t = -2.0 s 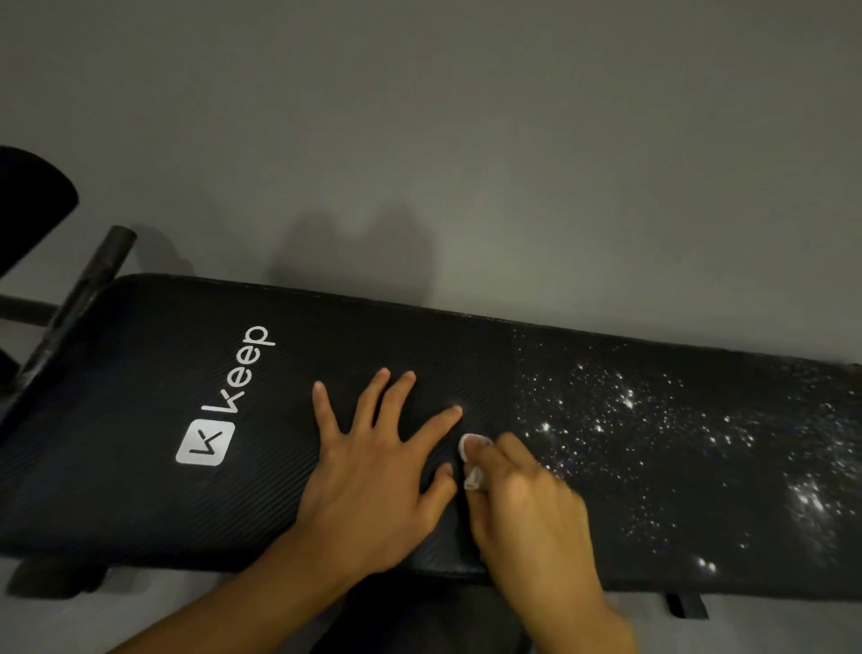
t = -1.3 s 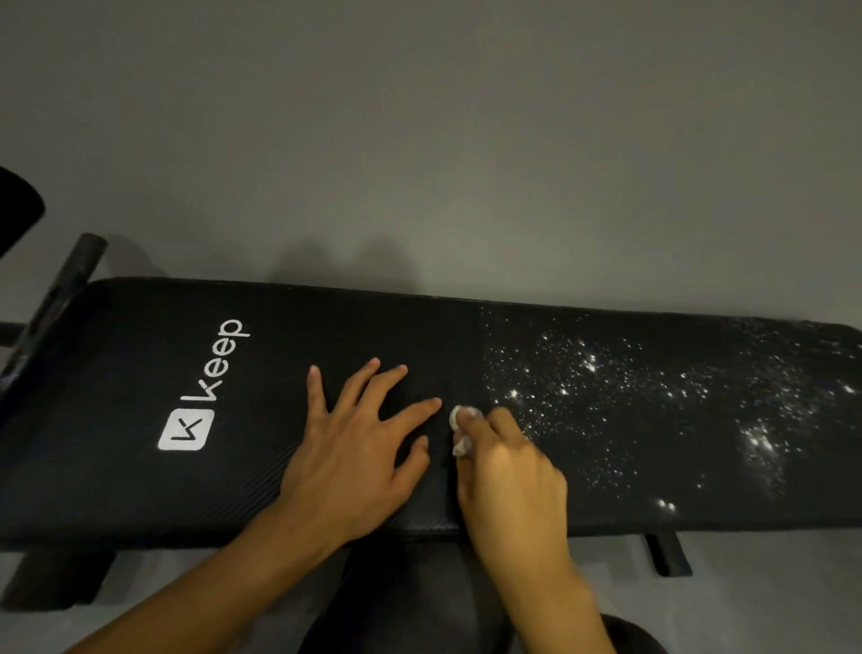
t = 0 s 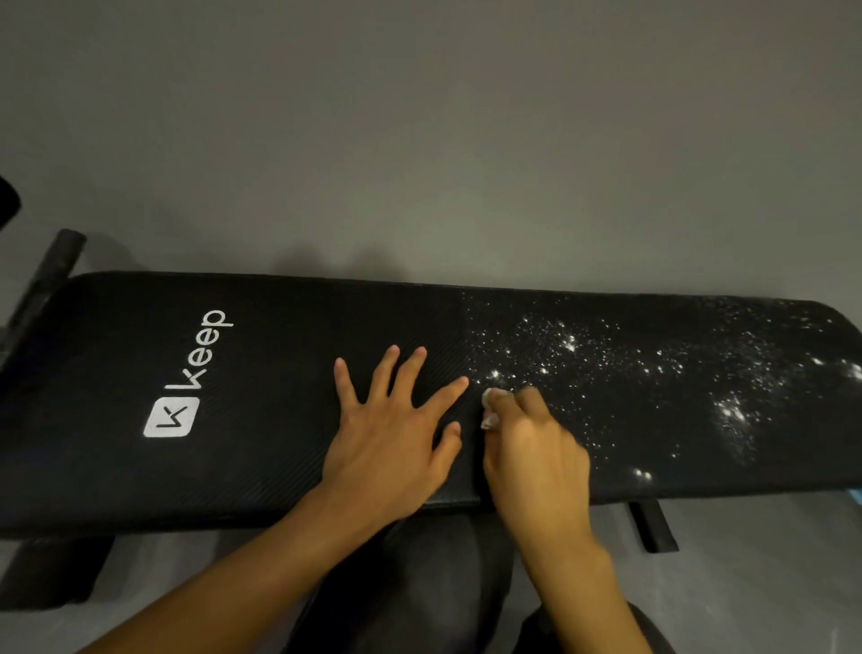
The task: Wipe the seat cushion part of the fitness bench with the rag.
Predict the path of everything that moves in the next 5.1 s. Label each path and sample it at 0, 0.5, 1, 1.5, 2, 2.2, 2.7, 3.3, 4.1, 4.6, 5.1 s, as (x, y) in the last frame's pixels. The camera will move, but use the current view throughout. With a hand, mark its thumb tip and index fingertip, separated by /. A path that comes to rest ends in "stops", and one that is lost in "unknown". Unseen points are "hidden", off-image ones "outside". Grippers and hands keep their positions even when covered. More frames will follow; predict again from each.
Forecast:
small white rag: (490, 409) (475, 407) (476, 408) (481, 380) (476, 337) (470, 368) (472, 373) (473, 298) (479, 451) (515, 435) (512, 401)
left hand: (455, 424)/(461, 368) (457, 423)/(455, 368) (456, 422)/(456, 367) (457, 420)/(455, 360) (457, 421)/(450, 362) (457, 420)/(442, 355) (456, 423)/(441, 363) (454, 422)/(441, 363) (437, 410)/(451, 374) (463, 432)/(478, 387) (465, 432)/(477, 383)
right hand: (488, 416)/(483, 391) (473, 413)/(467, 385) (470, 411)/(468, 384) (484, 384)/(478, 361) (484, 343)/(476, 327) (470, 371)/(463, 347) (472, 375)/(465, 348) (481, 305)/(476, 292) (469, 495)/(468, 451) (516, 442)/(509, 416) (516, 407)/(510, 383)

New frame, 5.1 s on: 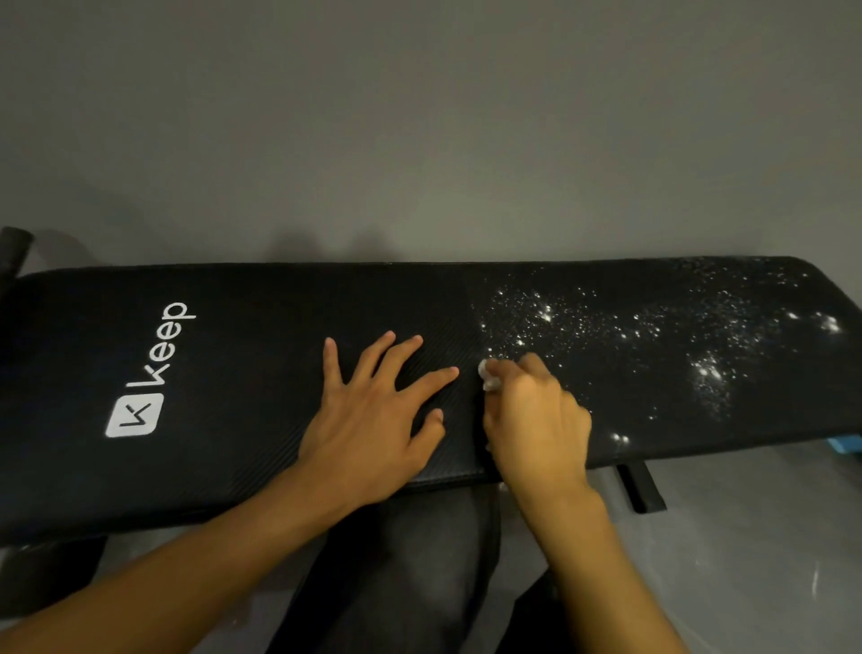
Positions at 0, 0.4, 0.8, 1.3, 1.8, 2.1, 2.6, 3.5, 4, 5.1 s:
small white rag: (488, 375) (481, 368) (486, 359) (460, 334) (453, 344) (473, 328) (463, 282) (465, 353) (491, 375) (511, 416)
left hand: (439, 409)/(452, 360) (439, 408)/(451, 357) (439, 410)/(448, 361) (439, 408)/(423, 348) (438, 409)/(429, 350) (439, 405)/(438, 344) (438, 405)/(437, 345) (432, 395)/(436, 350) (438, 395)/(443, 351) (477, 400)/(485, 350)
right hand: (491, 381)/(485, 358) (484, 373)/(475, 352) (488, 364)/(479, 345) (464, 340)/(456, 321) (454, 352)/(446, 330) (484, 337)/(470, 319) (467, 287)/(466, 278) (469, 358)/(464, 344) (491, 375)/(489, 356) (509, 428)/(503, 395)

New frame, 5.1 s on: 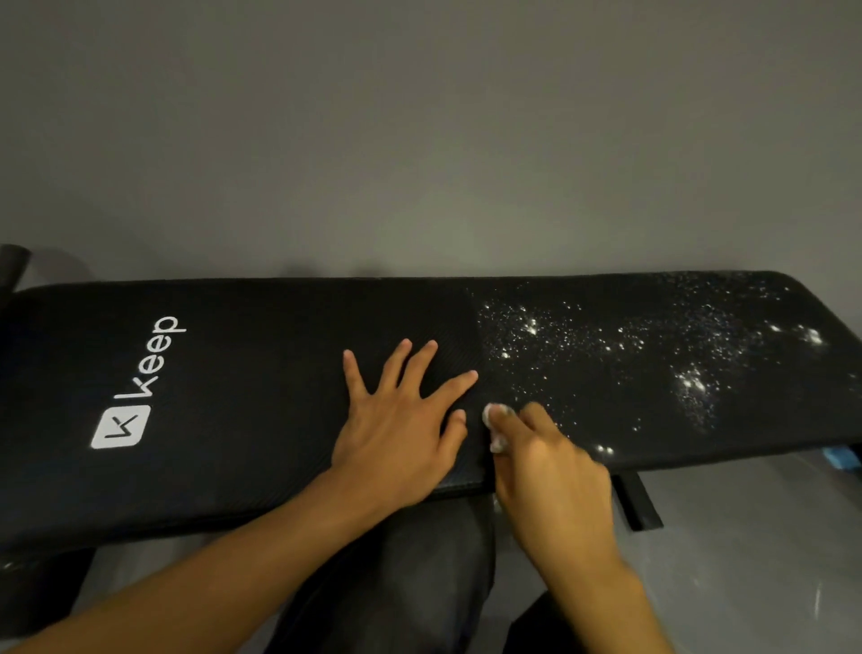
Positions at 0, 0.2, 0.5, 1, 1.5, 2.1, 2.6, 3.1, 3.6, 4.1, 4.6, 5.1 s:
small white rag: (494, 426) (491, 366) (489, 403) (494, 364) (475, 305) (463, 310) (474, 362) (489, 456) (506, 436) (519, 406) (523, 410) (507, 420)
left hand: (461, 410)/(470, 362) (462, 409)/(471, 360) (461, 408)/(469, 358) (462, 409)/(464, 359) (463, 405)/(459, 349) (465, 408)/(460, 355) (460, 402)/(452, 347) (461, 398)/(465, 353) (465, 404)/(479, 363) (475, 401)/(494, 356) (486, 404)/(493, 356) (485, 404)/(492, 356)
right hand: (492, 439)/(487, 406) (494, 370)/(490, 349) (486, 411)/(481, 387) (497, 371)/(488, 346) (480, 317)/(479, 304) (465, 315)/(461, 298) (470, 366)/(464, 349) (473, 459)/(469, 433) (504, 438)/(500, 424) (516, 410)/(512, 390) (520, 420)/(512, 397) (502, 425)/(496, 401)

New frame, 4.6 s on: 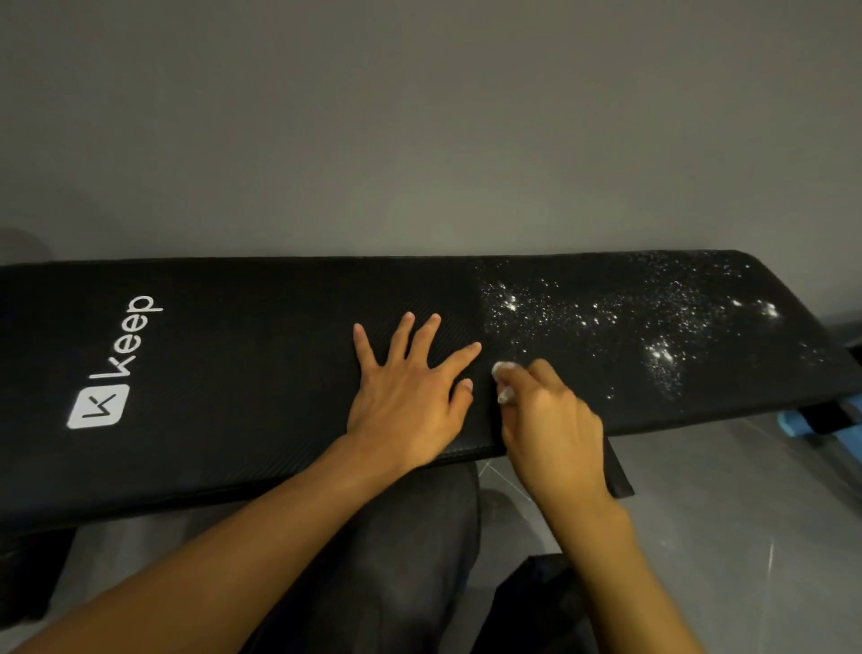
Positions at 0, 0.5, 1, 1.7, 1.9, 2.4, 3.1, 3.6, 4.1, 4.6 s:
small white rag: (504, 382) (489, 390) (489, 368) (481, 288) (486, 324) (479, 283) (482, 364) (509, 415) (534, 430) (535, 401)
left hand: (468, 377)/(474, 331) (467, 377)/(474, 330) (466, 376)/(468, 326) (468, 375)/(467, 325) (468, 373)/(468, 323) (469, 375)/(466, 326) (462, 369)/(464, 331) (472, 378)/(484, 347) (484, 389)/(497, 354) (498, 377)/(505, 330)
right hand: (501, 390)/(493, 369) (484, 395)/(478, 373) (483, 372)/(476, 351) (483, 297)/(481, 285) (486, 329)/(481, 310) (485, 289)/(486, 279) (485, 367)/(477, 353) (502, 430)/(498, 400) (529, 438)/(519, 413) (531, 404)/(519, 382)

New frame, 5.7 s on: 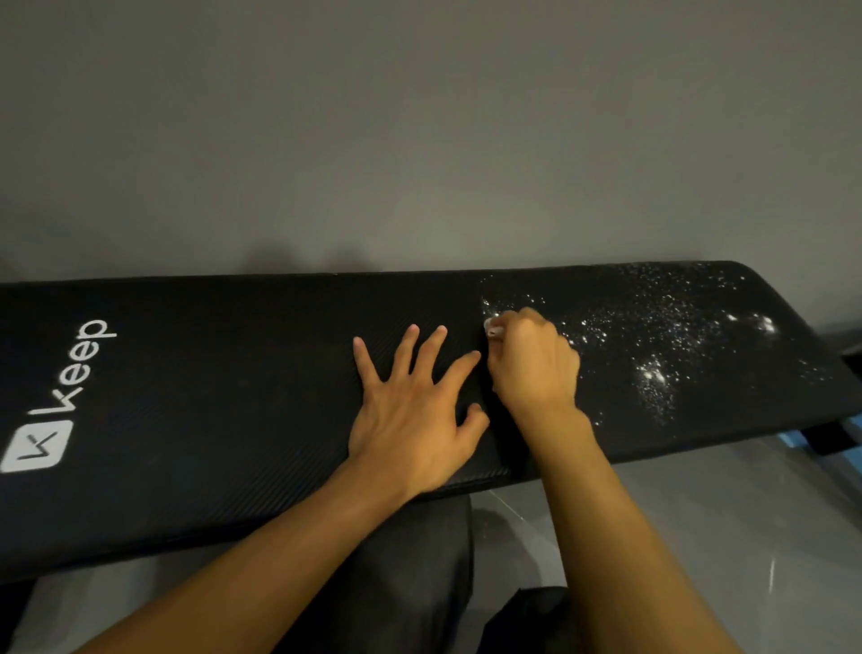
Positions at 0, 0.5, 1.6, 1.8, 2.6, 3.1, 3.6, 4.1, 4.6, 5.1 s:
small white rag: (493, 326) (488, 311) (478, 303) (475, 275) (453, 273) (417, 276) (498, 393) (529, 427) (581, 444) (558, 406)
left hand: (479, 400)/(475, 341) (477, 401)/(473, 340) (477, 396)/(467, 335) (477, 398)/(465, 337) (465, 397)/(448, 359) (456, 400)/(446, 372) (461, 401)/(458, 375) (471, 399)/(469, 371) (537, 396)/(533, 356) (515, 396)/(526, 363)
right hand: (494, 332)/(491, 320) (490, 321)/(492, 314) (481, 303)/(486, 297) (480, 283)/(480, 282) (460, 274)/(454, 267) (411, 272)/(410, 271) (495, 394)/(485, 385) (533, 432)/(518, 410) (576, 451)/(560, 433) (556, 416)/(543, 402)

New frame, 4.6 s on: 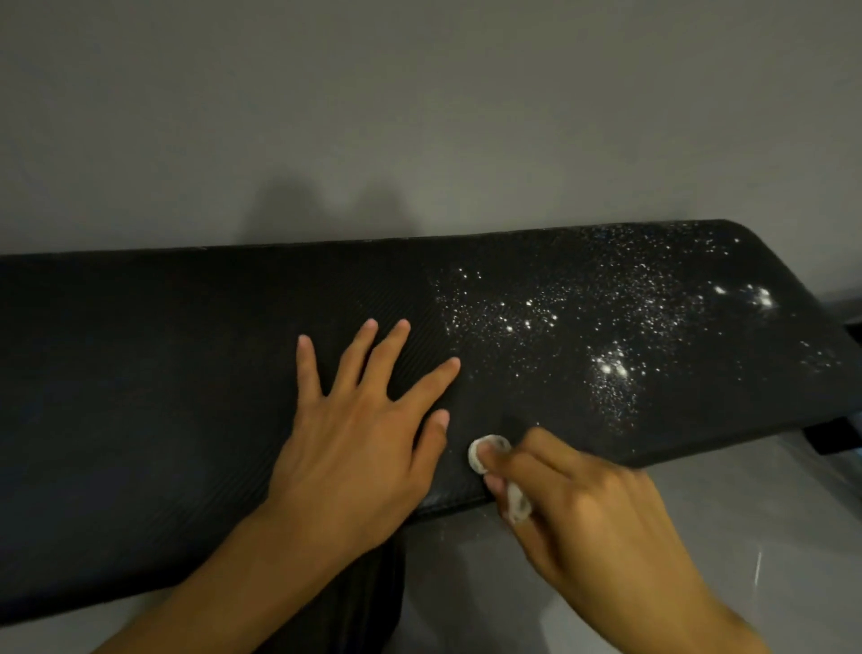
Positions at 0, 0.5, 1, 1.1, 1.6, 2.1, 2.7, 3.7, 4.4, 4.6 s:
small white rag: (500, 472) (474, 419) (456, 370) (465, 404) (458, 349) (441, 288) (408, 287) (423, 307) (494, 456) (512, 437)
left hand: (444, 407)/(452, 350) (420, 406)/(445, 358) (412, 405)/(429, 353) (412, 407)/(427, 357) (408, 408)/(414, 358) (410, 410)/(412, 362) (410, 411)/(402, 360) (400, 407)/(402, 360) (412, 416)/(413, 375) (418, 426)/(426, 385)
right hand: (492, 482)/(474, 457) (470, 433)/(456, 413) (447, 383)/(441, 358) (452, 419)/(439, 392) (450, 354)/(443, 330) (441, 295)/(433, 270) (408, 297)/(403, 272) (419, 313)/(414, 287) (497, 460)/(486, 428) (512, 449)/(502, 415)

